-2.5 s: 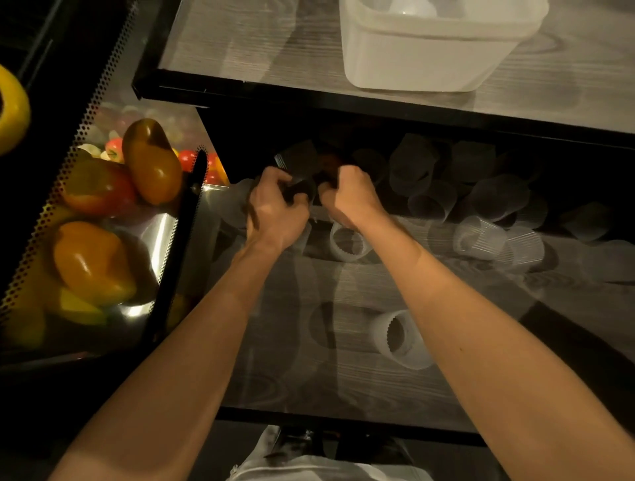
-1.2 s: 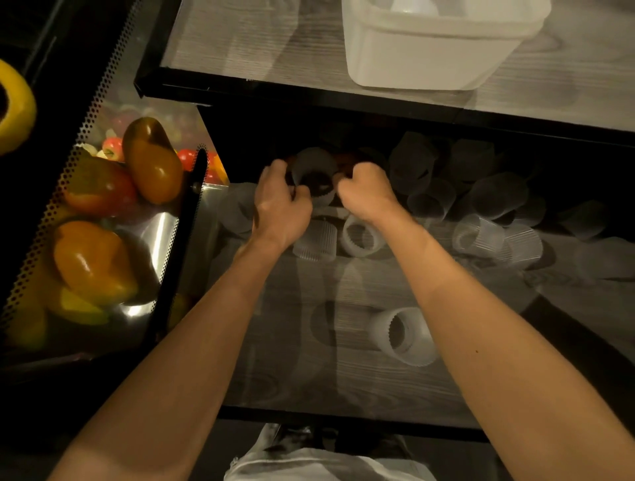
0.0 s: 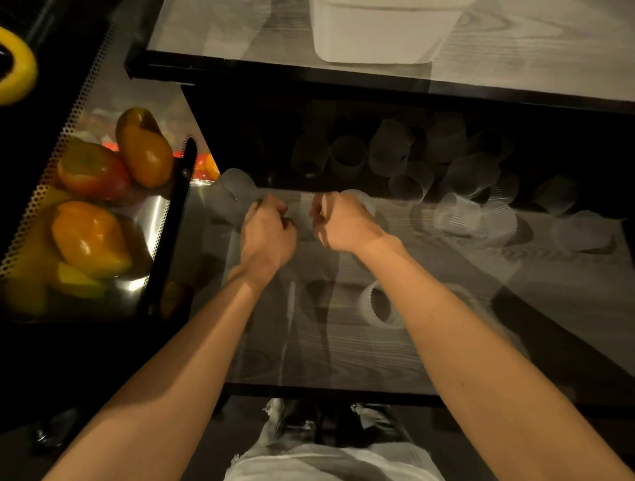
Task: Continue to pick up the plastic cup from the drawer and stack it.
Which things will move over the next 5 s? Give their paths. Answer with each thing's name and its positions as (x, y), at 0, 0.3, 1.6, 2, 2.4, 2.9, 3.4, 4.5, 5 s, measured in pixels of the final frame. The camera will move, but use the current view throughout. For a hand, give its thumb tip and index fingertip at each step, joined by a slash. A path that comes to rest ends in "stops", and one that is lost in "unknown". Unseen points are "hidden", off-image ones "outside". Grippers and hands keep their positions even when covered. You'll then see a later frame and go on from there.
short stack of translucent cups: (361, 202) (361, 202) (361, 202) (361, 202) (361, 202) (361, 202) (361, 202) (364, 219) (422, 297)
translucent plastic cup: (303, 212) (294, 219) (289, 195) (262, 201) (269, 212) (274, 222) (316, 172) (368, 198) (424, 265)
translucent plastic cup: (303, 224) (291, 230) hidden hidden hidden hidden hidden hidden hidden
translucent plastic cup: (232, 194) (232, 194) (243, 202) (257, 216) (264, 224) (270, 234) (311, 193) hidden hidden
left hand: (285, 222)/(283, 207) (289, 235)/(283, 217) (257, 219)/(229, 194) (267, 237)/(247, 204) (280, 216)/(269, 208) (293, 249)/(273, 216) (329, 206)/(298, 159) (368, 229)/(349, 184) (407, 291)/(409, 244)
right hand: (319, 225)/(316, 220) (305, 241)/(301, 213) (282, 213)/(294, 172) (260, 219)/(260, 168) (265, 231)/(268, 173) (275, 246)/(274, 186) (306, 196)/(324, 145) (364, 228)/(383, 167) (412, 306)/(434, 244)

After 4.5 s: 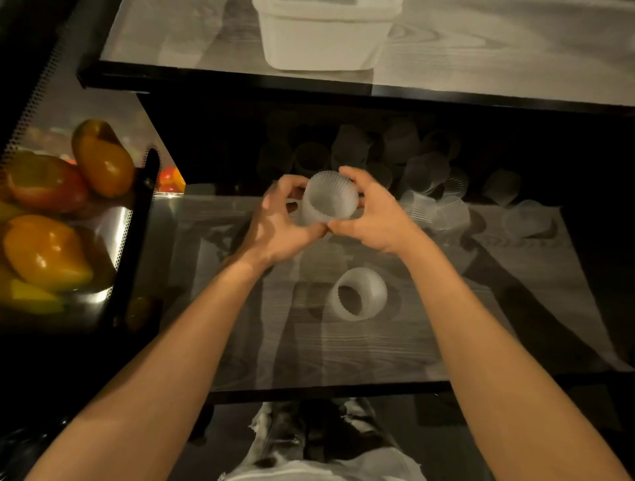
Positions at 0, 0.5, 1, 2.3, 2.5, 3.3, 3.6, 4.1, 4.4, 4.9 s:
short stack of translucent cups: (325, 213) (384, 283) (394, 301) hidden hidden hidden hidden hidden hidden hidden
translucent plastic cup: (330, 195) (383, 251) (381, 278) hidden hidden hidden hidden hidden hidden hidden
translucent plastic cup: (418, 208) (418, 208) (418, 208) (418, 208) (418, 208) (412, 227) (420, 226) (420, 229) (414, 236) (413, 231)
translucent plastic cup: (451, 216) (451, 216) (451, 216) (451, 216) (451, 216) (466, 229) (462, 232) (429, 214) (419, 224) hidden
left hand: (332, 224)/(312, 183) (369, 278)/(368, 233) (367, 310)/(366, 256) (390, 232)/(392, 219) (406, 227)/(410, 230) (413, 202)/(411, 200) (435, 205)/(437, 203) (423, 205)/(425, 190) (407, 213)/(410, 202) (416, 178)/(410, 186)
right hand: (328, 224)/(342, 166) (374, 290)/(390, 232) (378, 317)/(392, 255) (462, 244)/(448, 207) (436, 230)/(429, 188) (480, 231)/(476, 225) (467, 231)/(481, 235) (432, 236)/(446, 208) (424, 253)/(437, 216) (447, 190)/(439, 180)

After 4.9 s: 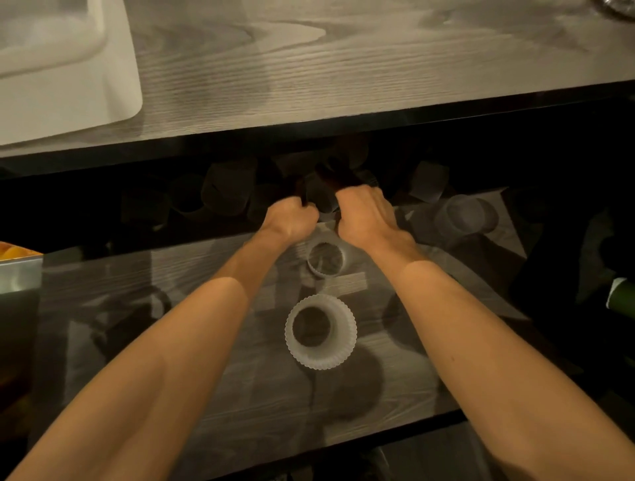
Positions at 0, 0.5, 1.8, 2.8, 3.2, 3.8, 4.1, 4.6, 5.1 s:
translucent plastic cup: (322, 190) (320, 194) (356, 205) (337, 240) (323, 202) (368, 232) (459, 203) (467, 221) (453, 231)
translucent plastic cup: (366, 194) (366, 194) (372, 225) hidden hidden hidden hidden hidden hidden
translucent plastic cup: (461, 217) (461, 217) (461, 217) (461, 217) (461, 217) (461, 217) (460, 223) (459, 234) hidden
left hand: (309, 204)/(309, 210) (309, 204)/(309, 214) (353, 218)/(340, 189) (328, 243)/(319, 222) (311, 207)/(306, 217) (362, 227)/(357, 216) (449, 203)/(450, 187) (459, 224)/(461, 202) (419, 210)/(442, 175)
right hand: (349, 212)/(341, 198) (319, 216)/(336, 206) (364, 237)/(371, 225) (346, 272)/(348, 231) (338, 228)/(341, 206) (364, 259)/(378, 215) (445, 229)/(482, 190) (458, 248)/(479, 211) (441, 252)/(467, 222)

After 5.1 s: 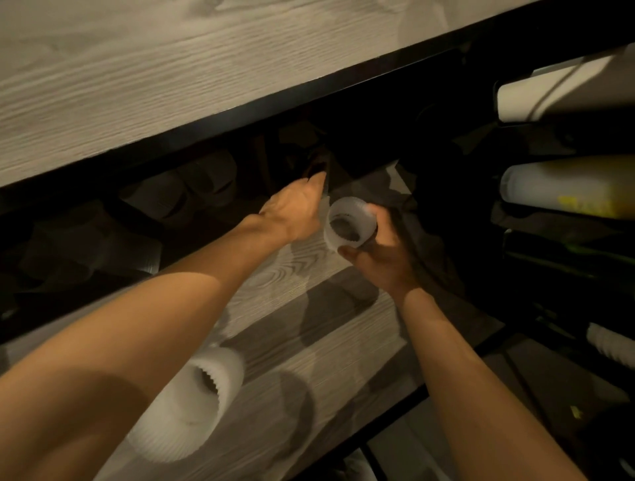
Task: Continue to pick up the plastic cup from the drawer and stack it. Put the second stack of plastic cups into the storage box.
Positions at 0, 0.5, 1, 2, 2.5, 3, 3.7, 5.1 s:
stack of ribbed plastic cups: (190, 407) (190, 407) (190, 407) (190, 407) (196, 387) outside hidden outside
translucent plastic cup: (350, 223) (356, 223) (354, 197) (121, 416) hidden hidden hidden hidden
translucent plastic cup: (316, 169) (321, 191) (329, 210) hidden hidden hidden hidden hidden
left hand: (307, 213)/(321, 169) (308, 213)/(318, 178) (330, 239)/(324, 189) outside/(127, 363) (184, 461)/(167, 367) outside unknown
right hand: (342, 250)/(360, 210) (339, 249)/(364, 205) (344, 228)/(369, 194) outside/(150, 377) (191, 461)/(175, 373) outside unknown

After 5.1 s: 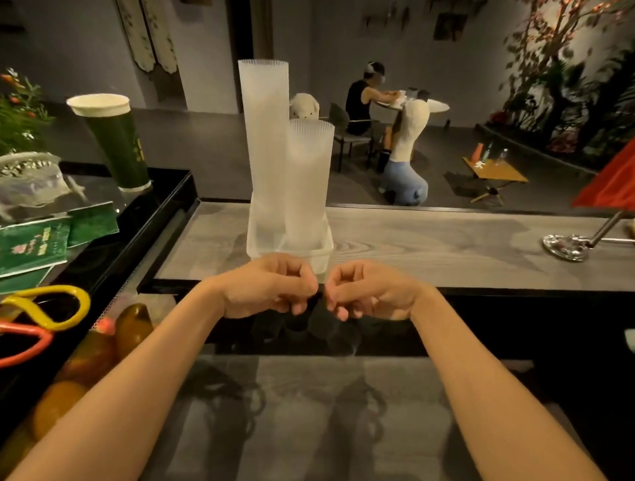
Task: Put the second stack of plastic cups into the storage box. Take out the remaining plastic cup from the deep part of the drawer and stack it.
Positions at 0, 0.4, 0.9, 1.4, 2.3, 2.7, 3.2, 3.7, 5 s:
translucent plastic cup: (344, 341) (344, 341) (344, 341) (325, 347) (306, 378) (291, 381) (285, 382) stops
translucent plastic cup: hidden hidden hidden (358, 343) (311, 362) (291, 371) hidden hidden hidden
left hand: (314, 290)/(314, 291) (314, 339)/(310, 332) (329, 320)/(307, 319) (330, 362)/(313, 347) (314, 395)/(301, 368) (297, 395)/(280, 366) (252, 345)/(248, 341) (260, 335)/(255, 334) (216, 343)/(210, 330)
right hand: (327, 293)/(327, 293) (345, 363)/(343, 361) (351, 340)/(364, 349) (352, 342)/(367, 341) (303, 377)/(309, 343) (280, 389)/(291, 362) (285, 339)/(286, 348) (281, 339)/(286, 339) (231, 340)/(233, 335)

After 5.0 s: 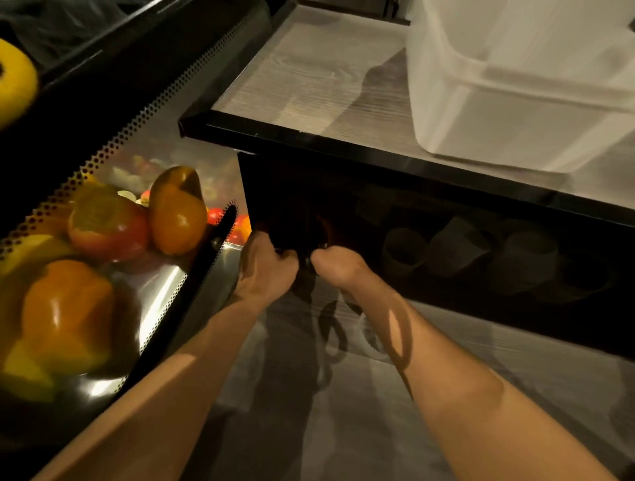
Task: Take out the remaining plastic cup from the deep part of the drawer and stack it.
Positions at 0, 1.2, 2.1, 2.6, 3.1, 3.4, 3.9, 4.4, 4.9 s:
translucent plastic cup: (295, 230) (391, 320) hidden hidden hidden hidden hidden hidden hidden
translucent plastic cup: (404, 251) (404, 251) (401, 265) (391, 319) hidden hidden hidden hidden hidden
translucent plastic cup: (376, 204) (376, 204) (376, 204) (376, 204) (376, 204) (376, 204) (376, 204) (369, 239) (374, 255)
left hand: (290, 250)/(282, 230) (368, 300)/(380, 297) (383, 252)/(379, 263) (374, 302)/(380, 298) (359, 293)/(363, 290) (341, 251)/(337, 247) (363, 227)/(359, 198) (370, 249)/(367, 227) (348, 263)/(356, 267)
right hand: (312, 252)/(312, 244) (414, 314)/(412, 310) (439, 274)/(429, 275) (430, 313)/(425, 330) (422, 329)/(421, 332) (407, 279)/(397, 274) unknown

